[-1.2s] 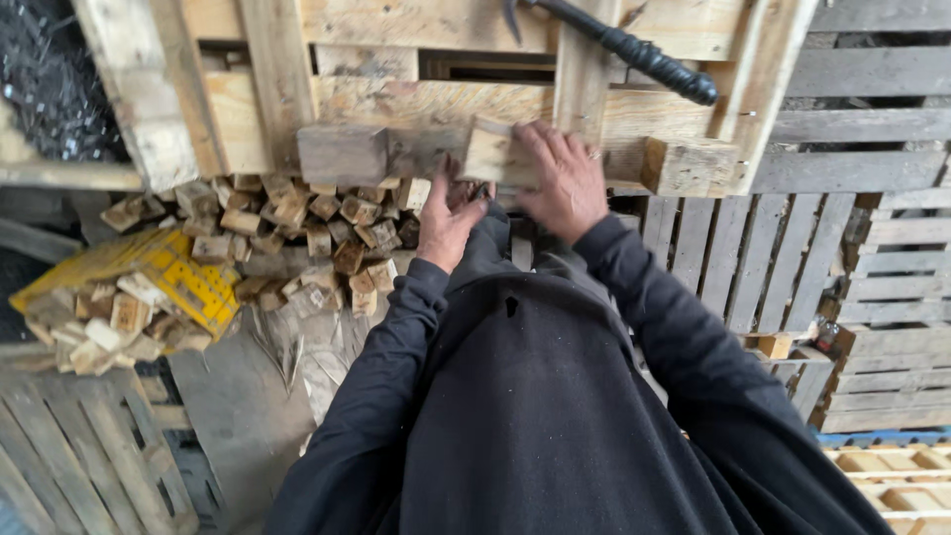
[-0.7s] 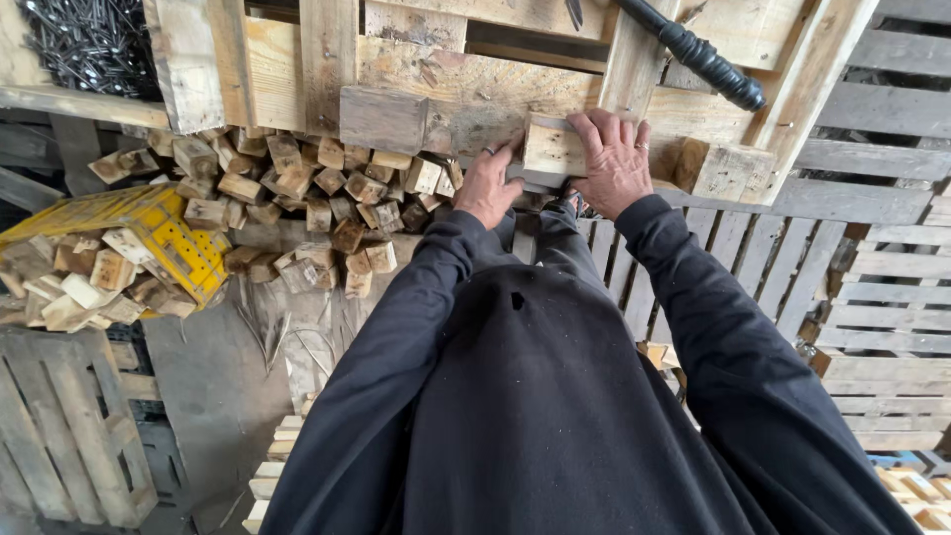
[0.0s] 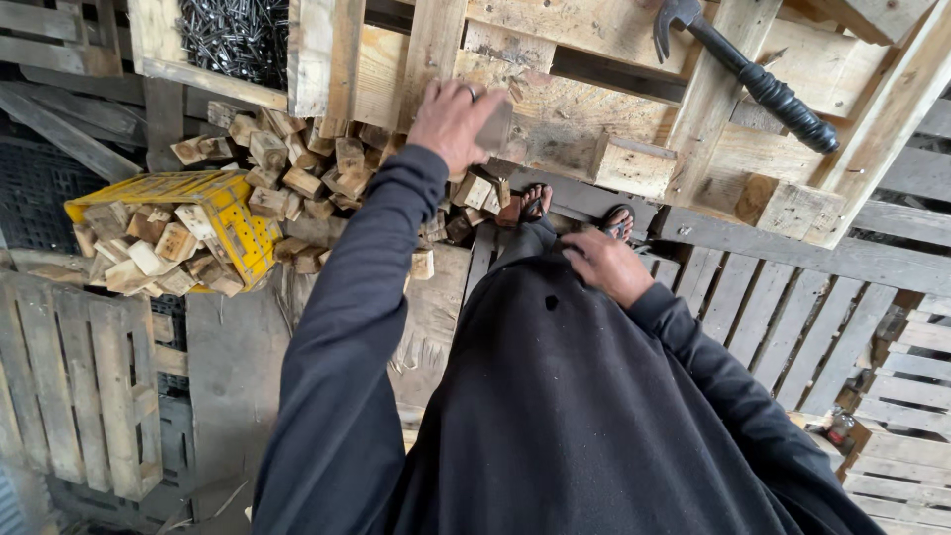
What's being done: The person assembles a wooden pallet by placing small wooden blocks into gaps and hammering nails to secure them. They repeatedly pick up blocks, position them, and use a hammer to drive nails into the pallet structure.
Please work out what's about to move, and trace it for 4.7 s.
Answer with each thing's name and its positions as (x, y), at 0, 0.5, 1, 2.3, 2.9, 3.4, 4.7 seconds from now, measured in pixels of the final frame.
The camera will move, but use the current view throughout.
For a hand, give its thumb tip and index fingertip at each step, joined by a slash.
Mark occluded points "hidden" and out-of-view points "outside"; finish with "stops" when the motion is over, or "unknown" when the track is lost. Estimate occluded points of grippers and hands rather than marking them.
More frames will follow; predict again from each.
grey weathered wooden block: (484, 122) (486, 120) (475, 120) (483, 133) (504, 105) (494, 129) (483, 125)
left hand: (485, 152)/(497, 82) (468, 78)/(466, 81) (447, 90)/(512, 110) (468, 171)/(413, 145) (538, 140)/(460, 107) (519, 161)/(447, 129) (448, 112)/(453, 102)
right hand: (570, 256)/(566, 240) (559, 236)/(557, 219) (571, 242)/(570, 227) (582, 235)/(583, 222) (555, 185)/(551, 172) (529, 170)/(545, 117) (455, 242)/(450, 196)

